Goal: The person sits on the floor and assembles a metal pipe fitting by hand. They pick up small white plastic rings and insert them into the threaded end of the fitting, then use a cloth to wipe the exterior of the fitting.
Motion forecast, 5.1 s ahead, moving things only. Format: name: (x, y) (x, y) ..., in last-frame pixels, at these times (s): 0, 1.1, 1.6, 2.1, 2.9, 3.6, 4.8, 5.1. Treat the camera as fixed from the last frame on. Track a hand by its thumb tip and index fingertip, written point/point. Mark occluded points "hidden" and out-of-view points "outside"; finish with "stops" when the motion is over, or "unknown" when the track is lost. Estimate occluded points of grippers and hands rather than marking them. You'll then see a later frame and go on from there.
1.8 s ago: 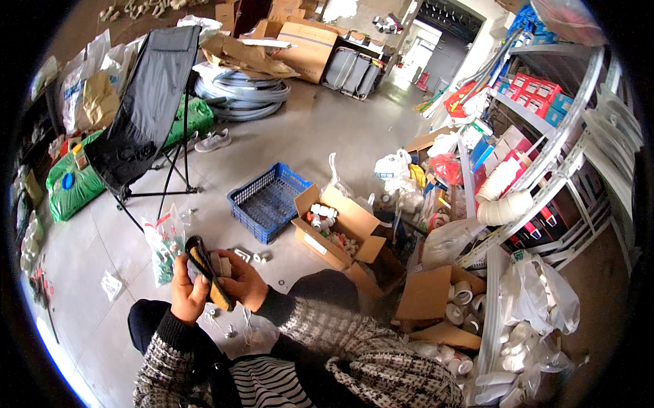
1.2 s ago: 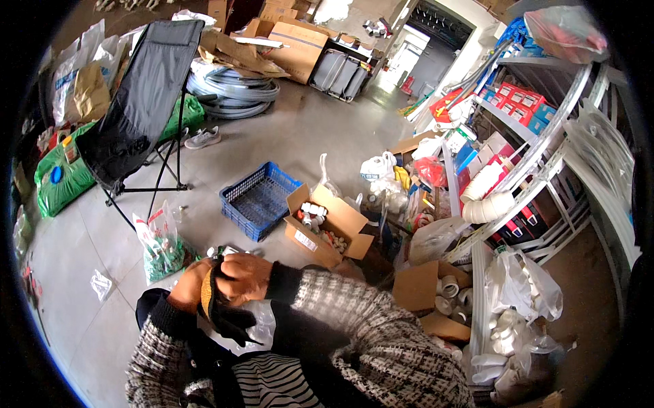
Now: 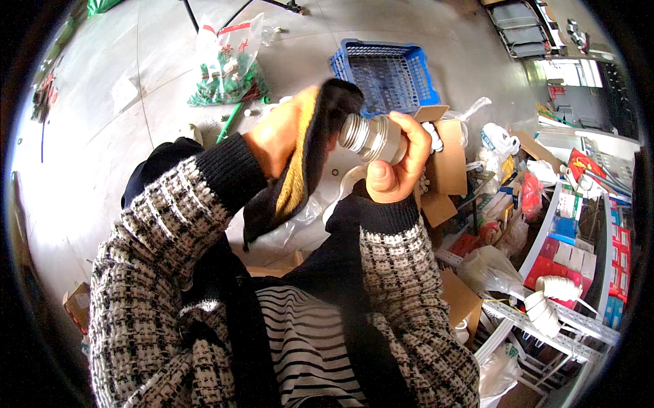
threaded metal pipe fitting: (372, 139) (381, 127) (395, 115) (391, 118) (396, 110) (398, 108) (395, 116) (388, 118)
yellow and gray cloth: (301, 163) (328, 108) (330, 125) (337, 134) (339, 141) (347, 126) (346, 162) (350, 164)
left hand: (328, 91)/(347, 110) (329, 61)/(344, 68) (335, 98)/(344, 92) (364, 124)/(366, 108) (358, 111)/(358, 110) (362, 111)/(356, 104) (371, 136)/(374, 132) (370, 147)/(369, 138)
right hand: (371, 170)/(399, 113) (387, 146)/(396, 104) (440, 116)/(384, 110) (432, 110)/(376, 108) (413, 117)/(404, 93) (419, 112)/(407, 95) (422, 114)/(393, 118) (419, 108)/(390, 119)

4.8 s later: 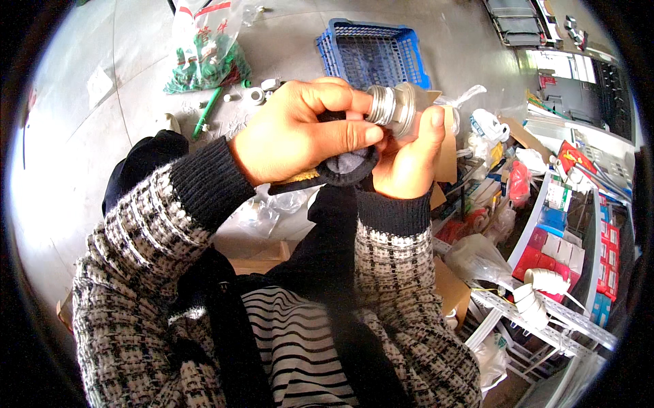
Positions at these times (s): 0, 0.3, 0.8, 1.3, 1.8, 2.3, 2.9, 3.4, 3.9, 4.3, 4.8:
threaded metal pipe fitting: (396, 108) (388, 111) (397, 104) (404, 100) (416, 110) (378, 118) (411, 107) (366, 103) (365, 104) (363, 107) (358, 110)
yellow and gray cloth: (339, 163) (342, 162) (335, 151) (322, 130) (293, 144) (291, 154) (297, 154) (327, 149) stops
left hand: (370, 134)/(372, 128) (366, 143)/(364, 133) (368, 130)/(362, 105) (345, 94)/(334, 96) (329, 85)/(338, 103) (312, 43)/(346, 116) (347, 88)/(348, 55) (349, 136)/(350, 86) (346, 134)/(350, 86) (347, 135)/(352, 89) (344, 135)/(356, 88)
right hand: (429, 109)/(393, 110) (426, 103)/(389, 111) (445, 102)/(390, 100) (450, 100)/(400, 96) (465, 110)/(412, 83) (431, 106)/(366, 84) (458, 105)/(399, 94) (412, 99)/(397, 81) (370, 120)/(387, 87) (364, 123)/(384, 91) (362, 119)/(374, 93)

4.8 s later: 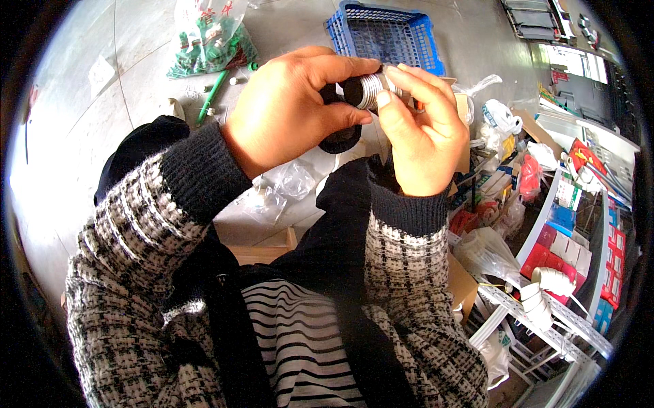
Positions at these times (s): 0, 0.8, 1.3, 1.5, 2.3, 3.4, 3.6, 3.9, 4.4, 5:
threaded metal pipe fitting: (374, 90) (372, 89) (372, 86) (372, 85) (366, 13) (310, 42) (320, 65) (321, 96) (379, 154) (401, 156)
yellow and gray cloth: (339, 137) (338, 136) (338, 135) (338, 134) (316, 104) (383, 87) (417, 100) (374, 123) (409, 151) (362, 115)
right hand: (378, 99)/(393, 71) (387, 89)/(396, 67) (377, 95)/(391, 68) (377, 98)/(391, 68) (354, 108)/(357, 85) (432, 84)/(406, 79) (419, 112)/(421, 81) (316, 117)/(325, 91) (368, 177)/(416, 138) (419, 185)/(410, 149)

